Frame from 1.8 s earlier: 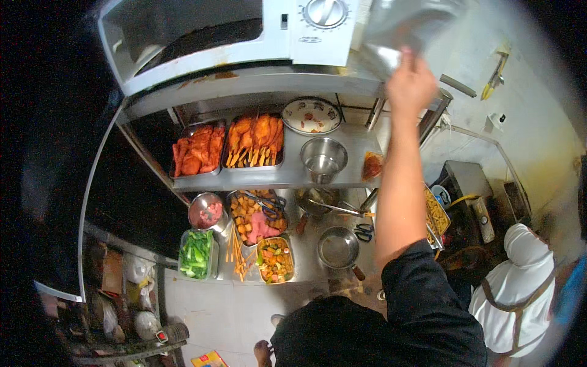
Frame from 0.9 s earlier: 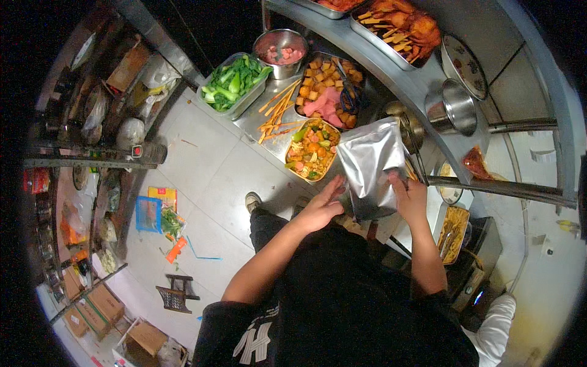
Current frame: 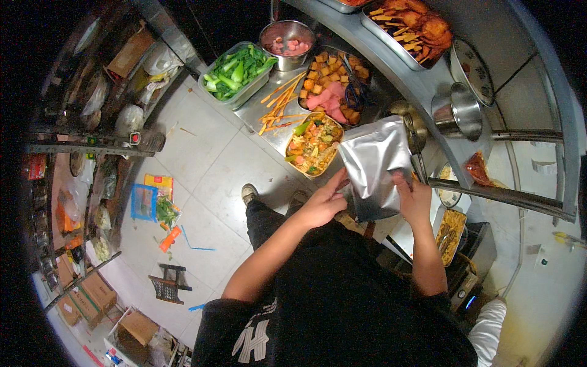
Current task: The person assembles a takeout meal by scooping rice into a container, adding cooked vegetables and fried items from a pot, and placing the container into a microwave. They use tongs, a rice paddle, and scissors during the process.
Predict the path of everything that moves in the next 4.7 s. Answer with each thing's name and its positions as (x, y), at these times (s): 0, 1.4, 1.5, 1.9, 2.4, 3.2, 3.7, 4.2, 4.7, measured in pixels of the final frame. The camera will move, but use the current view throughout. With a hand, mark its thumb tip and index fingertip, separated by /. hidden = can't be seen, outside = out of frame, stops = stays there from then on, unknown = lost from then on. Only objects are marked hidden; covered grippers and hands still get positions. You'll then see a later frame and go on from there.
silver foil pouch: (376, 165) (358, 150) (368, 147) (369, 160) (352, 149) (353, 163) (361, 163) (365, 151) (362, 142)
left hand: (345, 204)/(348, 168) (332, 182)/(335, 144) (335, 181)/(338, 145) (339, 191)/(343, 154) (321, 193)/(320, 155) (328, 210)/(329, 172) (335, 204)/(335, 166) (340, 195)/(342, 158) (332, 177)/(332, 140)
right hand: (393, 178)/(397, 184) (379, 156)/(387, 167) (383, 156)/(391, 166) (390, 165)/(399, 178) (370, 157)/(380, 168) (373, 174)/(382, 183) (382, 172)/(390, 181) (385, 158)/(394, 173) (379, 151)/(388, 162)

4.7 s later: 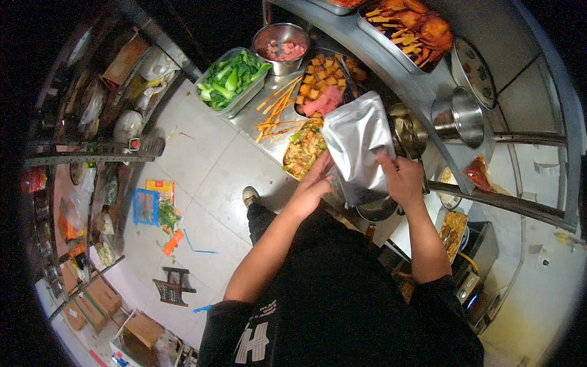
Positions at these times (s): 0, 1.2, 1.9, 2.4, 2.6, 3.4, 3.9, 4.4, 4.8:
silver foil pouch: (360, 149) (380, 167) (369, 181) (516, 214) hidden hidden hidden hidden hidden
paper takeout container of food: (305, 149) (305, 149) (305, 149) (305, 149) (305, 149) (307, 150) (305, 136) hidden hidden
left hand: (330, 186)/(330, 148) (344, 200)/(352, 166) (328, 218)/(337, 182) (259, 203)/(270, 184) (247, 179)/(261, 160) (282, 152)/(288, 147) (250, 157)/(254, 141) unknown
right hand: (377, 158)/(387, 168) (394, 183)/(396, 186) (384, 200)/(386, 204) (500, 241)/(493, 232) (564, 287)/(561, 270) (341, 153)/(331, 157) (344, 146)/(314, 122) unknown

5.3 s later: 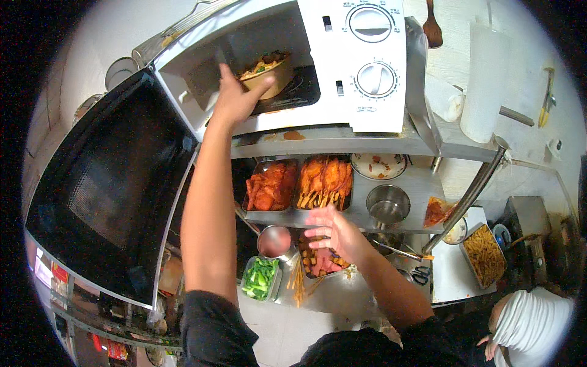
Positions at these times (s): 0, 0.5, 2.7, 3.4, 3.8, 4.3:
paper takeout container of food: (267, 74) (255, 80) hidden hidden hidden hidden
microwave door: (108, 188) (137, 172) hidden hidden hidden hidden
left hand: (271, 89)/(221, 71) (171, 286)/(164, 227) outside outside unknown
right hand: (331, 207)/(311, 215) (378, 89)/(392, 95) outside outside unknown

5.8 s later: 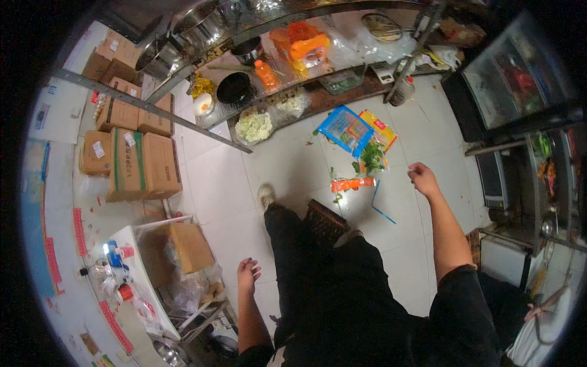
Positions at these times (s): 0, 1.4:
left hand: (254, 258)/(251, 255) (276, 94)/(277, 85)
right hand: (408, 173)/(410, 171) (300, 114)/(301, 114)

